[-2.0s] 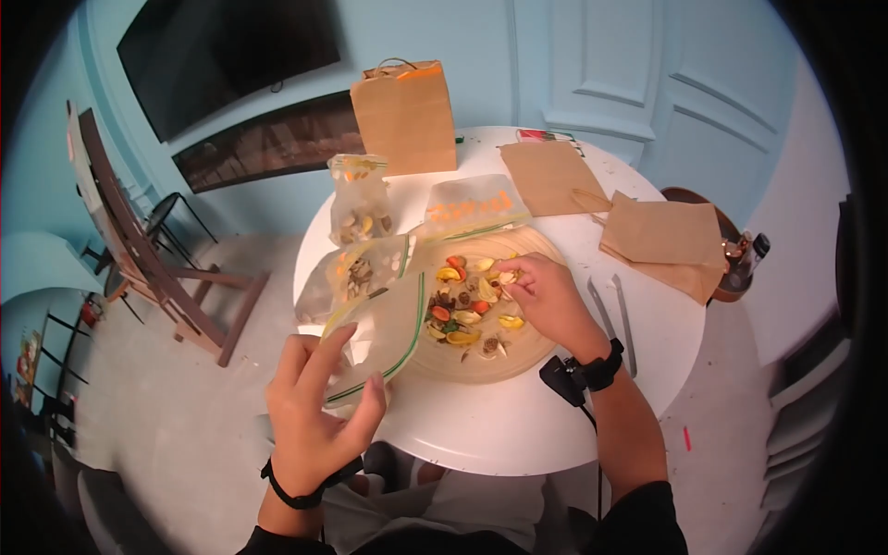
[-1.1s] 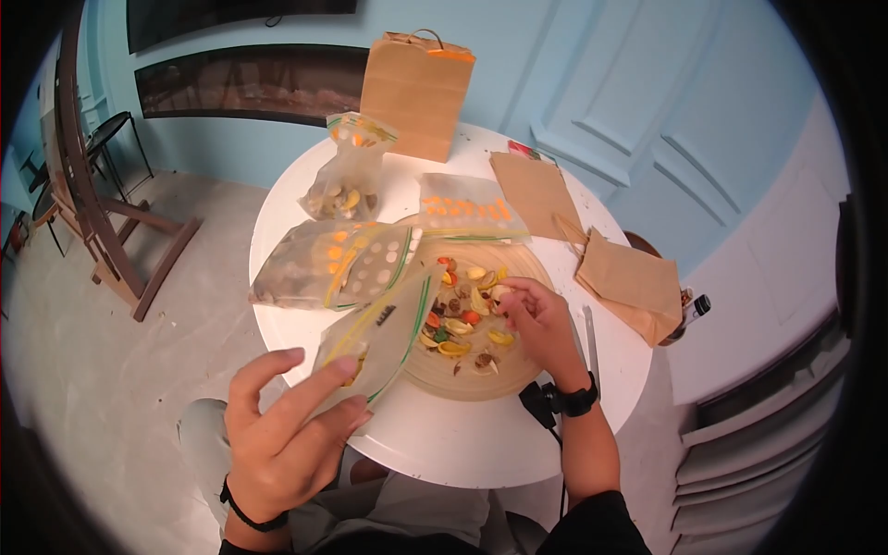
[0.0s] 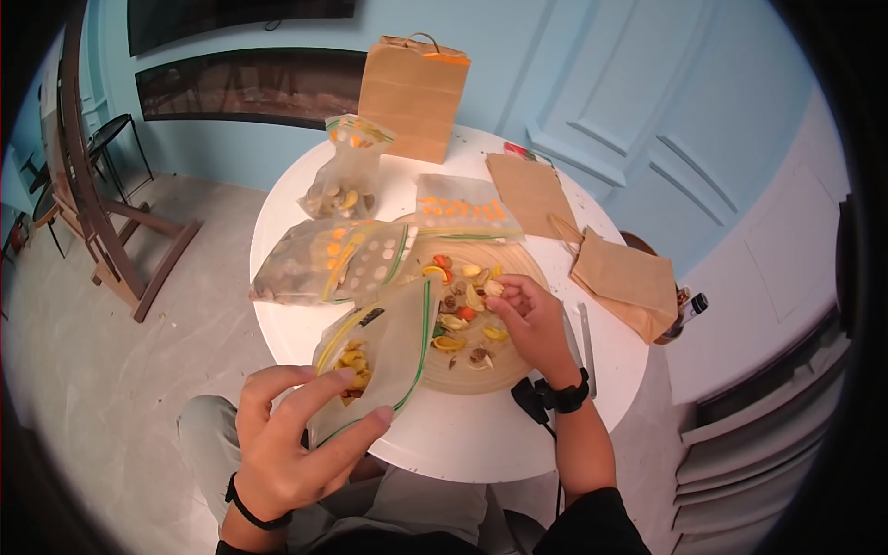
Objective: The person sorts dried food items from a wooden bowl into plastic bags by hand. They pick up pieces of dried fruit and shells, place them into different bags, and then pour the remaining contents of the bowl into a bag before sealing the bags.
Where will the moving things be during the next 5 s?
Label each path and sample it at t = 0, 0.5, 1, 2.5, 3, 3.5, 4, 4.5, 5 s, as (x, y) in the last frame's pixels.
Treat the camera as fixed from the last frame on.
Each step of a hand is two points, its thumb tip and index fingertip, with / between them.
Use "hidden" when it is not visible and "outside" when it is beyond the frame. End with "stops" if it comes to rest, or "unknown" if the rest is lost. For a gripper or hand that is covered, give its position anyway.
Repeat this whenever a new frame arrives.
clear zip bag with yellow dried fruit: (372, 358) (350, 381) (343, 369) (340, 340) (343, 342) (344, 335) (335, 333) (341, 332) (345, 333)
yellow dried fruit slice: (448, 343) hidden hidden hidden (477, 291) hidden hidden hidden hidden
small yellow dried fruit wedge: (494, 333) hidden hidden hidden hidden hidden (508, 304) (515, 296) hidden
left hand: (358, 431)/(380, 416) (385, 464)/(417, 450) (362, 449)/(383, 432) (353, 401)/(357, 387) (364, 409)/(370, 399) (362, 401)/(365, 390) (354, 399)/(354, 385) (361, 399)/(361, 385) (360, 400)/(364, 387)
right hand: (490, 300)/(494, 286) (483, 293)/(484, 279) (467, 285)/(463, 262) (451, 337)/(453, 318) (483, 288)/(472, 276) (437, 303)/(435, 268) (505, 315)/(508, 295) (518, 284)/(505, 278) (505, 270)/(504, 265)

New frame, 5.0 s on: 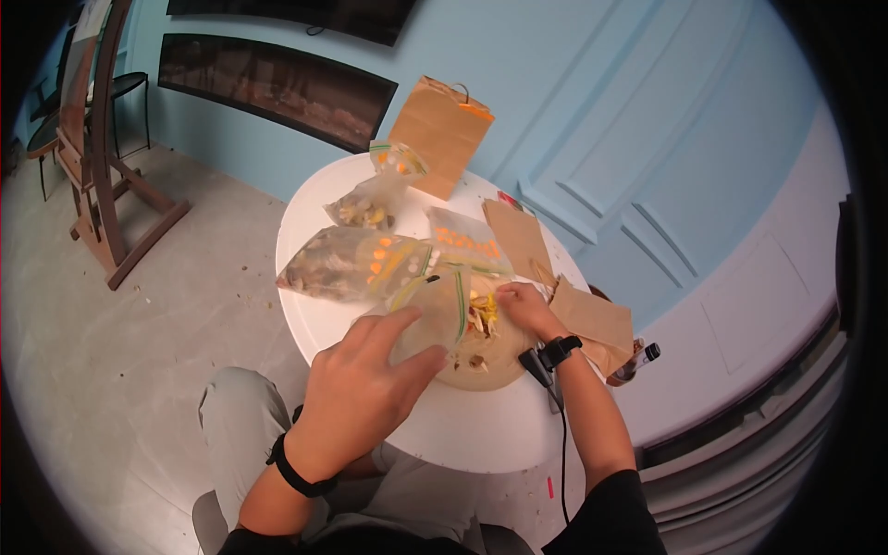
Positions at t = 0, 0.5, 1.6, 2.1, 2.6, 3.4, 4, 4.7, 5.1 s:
clear zip bag with yellow dried fruit: (425, 314) (419, 311) (416, 320) (391, 346) (393, 348) (389, 346) (423, 318) (430, 324) (424, 314)
yellow dried fruit piece: hidden hidden hidden hidden hidden hidden (491, 321) (480, 303) hidden
left hand: (426, 369)/(437, 355) (423, 368)/(436, 356) (430, 377)/(444, 367) (448, 397)/(461, 387) (454, 400)/(463, 389) (452, 400)/(461, 390) (439, 375)/(443, 364) (448, 379)/(454, 370) (433, 372)/(439, 360)
right hand: (498, 298)/(496, 294) (491, 299)/(492, 301) (483, 276)/(479, 270) (483, 304)/(487, 298) (477, 286)/(480, 285) (470, 241)/(460, 241) (494, 316)/(490, 308) (494, 292)/(482, 283) (483, 299)/(485, 289)

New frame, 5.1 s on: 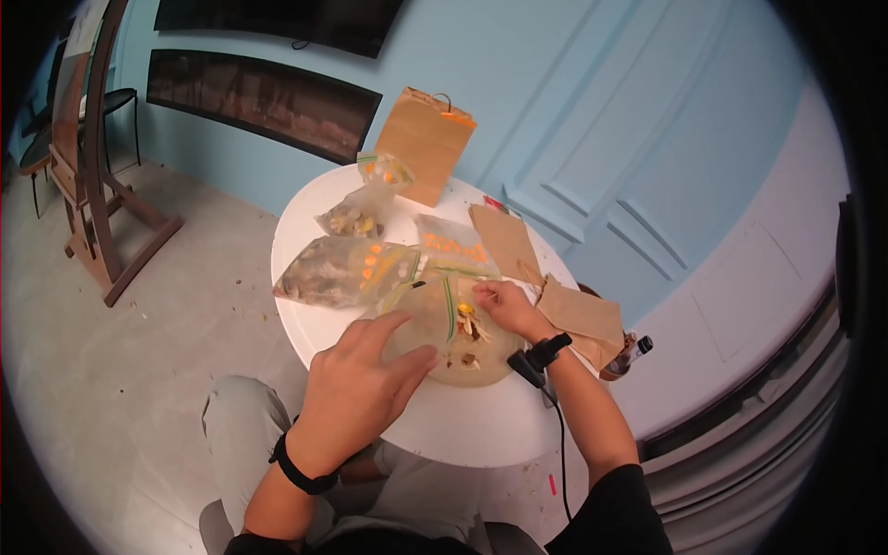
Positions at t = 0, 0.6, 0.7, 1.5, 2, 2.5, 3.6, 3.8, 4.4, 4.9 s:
yellow dried fruit piece: (465, 308) (462, 287) (461, 285) hidden hidden hidden hidden hidden hidden hidden
left hand: (424, 367)/(429, 355) (424, 364)/(429, 350) (424, 364)/(429, 349) (417, 354)/(416, 341) (419, 360)/(418, 347) (419, 360)/(420, 347) (424, 364)/(427, 351) (418, 362)/(419, 348) (431, 357)/(437, 343) (438, 359)/(442, 347)
right hand: (472, 300)/(473, 291) (468, 291)/(469, 281) (461, 291)/(460, 279) (433, 301)/(432, 290) (437, 294)/(436, 286) (439, 299)/(440, 289) (465, 278)/(464, 270) (462, 317)/(462, 307) (473, 322)/(468, 320) (486, 314)/(483, 305)

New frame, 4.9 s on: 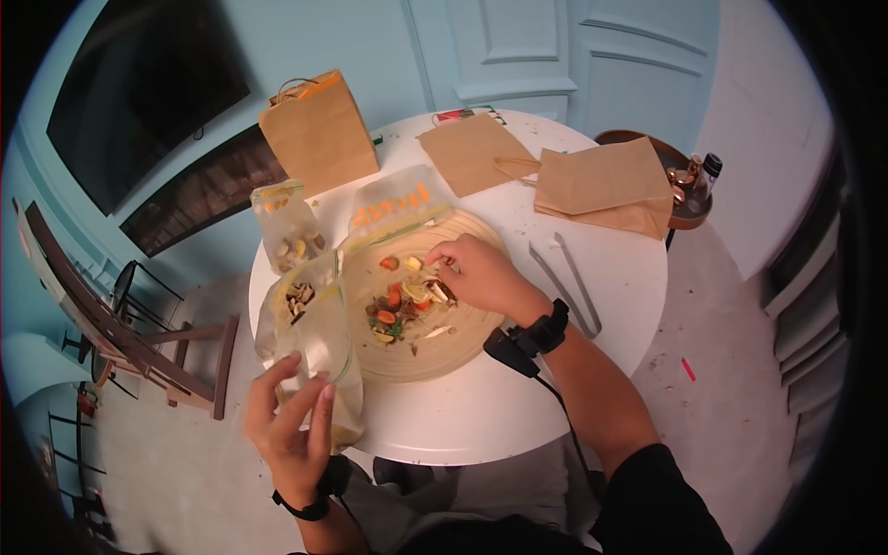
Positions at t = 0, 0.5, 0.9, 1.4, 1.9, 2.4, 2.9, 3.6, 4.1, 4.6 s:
clear zip bag with yellow dried fruit: (322, 347) (310, 364) (313, 271) (526, 147) (523, 167) stops
nearly empty zip bag with orange print: (395, 207) (395, 207) (395, 207) (395, 207) (395, 207) (401, 198) (384, 176) (402, 211) stops
left hand: (324, 390)/(318, 378) (302, 405)/(294, 391) (241, 179)/(243, 177) (522, 110)/(512, 105) (409, 225)/(395, 195) (385, 236)/(373, 214) (348, 184)/(360, 173) (376, 247)/(378, 215) (368, 245)/(367, 201) (367, 248)/(364, 197)
right hand: (438, 270)/(434, 260) (442, 298)/(436, 285) (445, 296)/(434, 288) (444, 296)/(431, 290) (444, 291)/(429, 286) (440, 255)/(445, 248) (446, 236)/(448, 225) (446, 230)/(454, 212) (440, 241)/(439, 219) (443, 296)/(432, 281)

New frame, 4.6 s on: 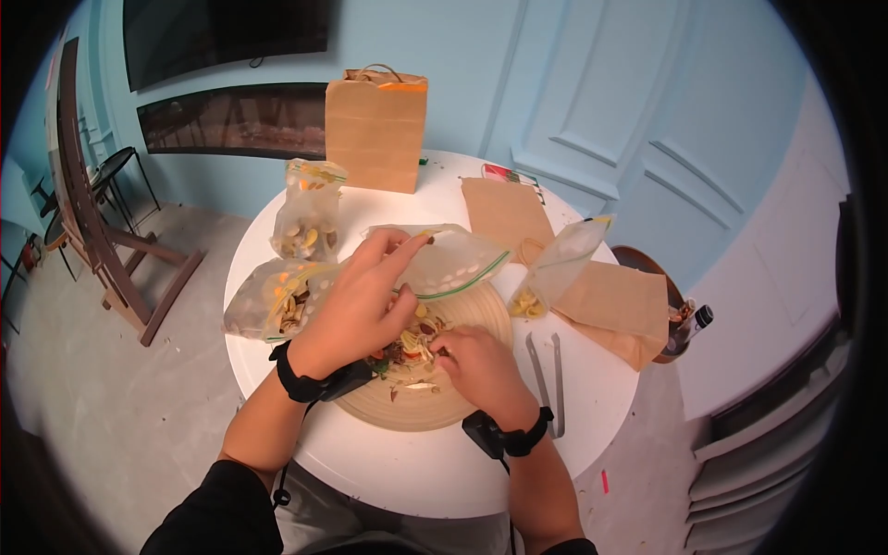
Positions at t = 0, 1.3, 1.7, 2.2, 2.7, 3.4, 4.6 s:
nearly empty zip bag with orange print: (447, 261) (430, 264) (430, 262) (430, 264) (425, 259) (412, 255) (414, 251)
long dark brown dried piece: (438, 350) (458, 322) (452, 317) (457, 303) hidden hidden hidden
left hand: (404, 291)/(424, 239) (391, 297)/(409, 244) (391, 296)/(408, 245) (392, 298)/(408, 248) (386, 289)/(400, 235) (374, 280)/(381, 244) (390, 284)/(383, 236)
right hand: (441, 355)/(436, 337) (447, 327)/(457, 318) (455, 329)/(450, 312) (452, 319)/(455, 300) (468, 307)/(473, 292) (420, 368)/(426, 356) (387, 365)/(386, 349)

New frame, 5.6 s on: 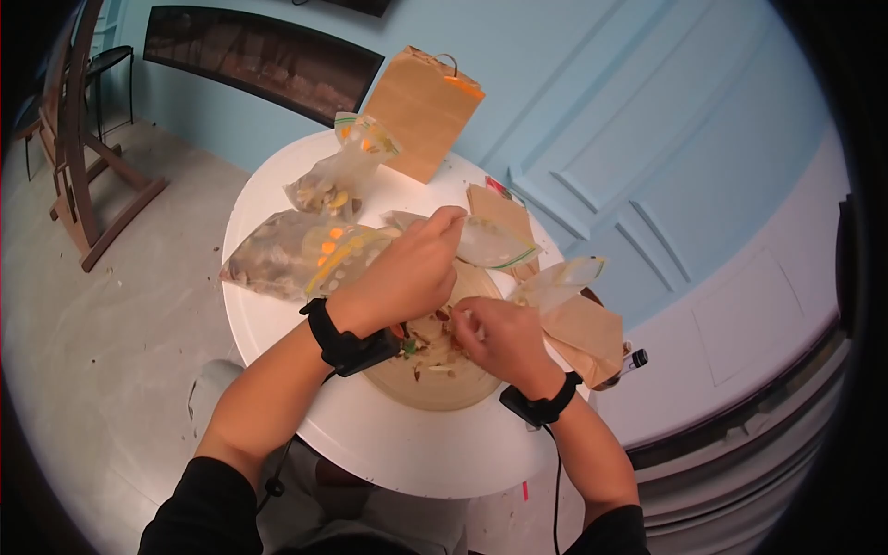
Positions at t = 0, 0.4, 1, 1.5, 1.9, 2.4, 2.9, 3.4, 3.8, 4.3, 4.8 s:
nearly empty zip bag with orange print: (477, 240) (479, 236) (477, 231) (476, 238) (475, 231) (473, 231) (474, 233) (474, 235) (475, 234) (477, 240) (503, 204)
right hand: (464, 316)/(462, 303) (430, 324)/(425, 312) (428, 317)/(423, 297) (492, 266)/(498, 261) (401, 319)/(406, 315) (456, 315)/(443, 306) (466, 331)/(470, 323) (466, 344)/(470, 332) (471, 324)/(474, 318) (484, 331)/(474, 335) (490, 336)/(486, 331)

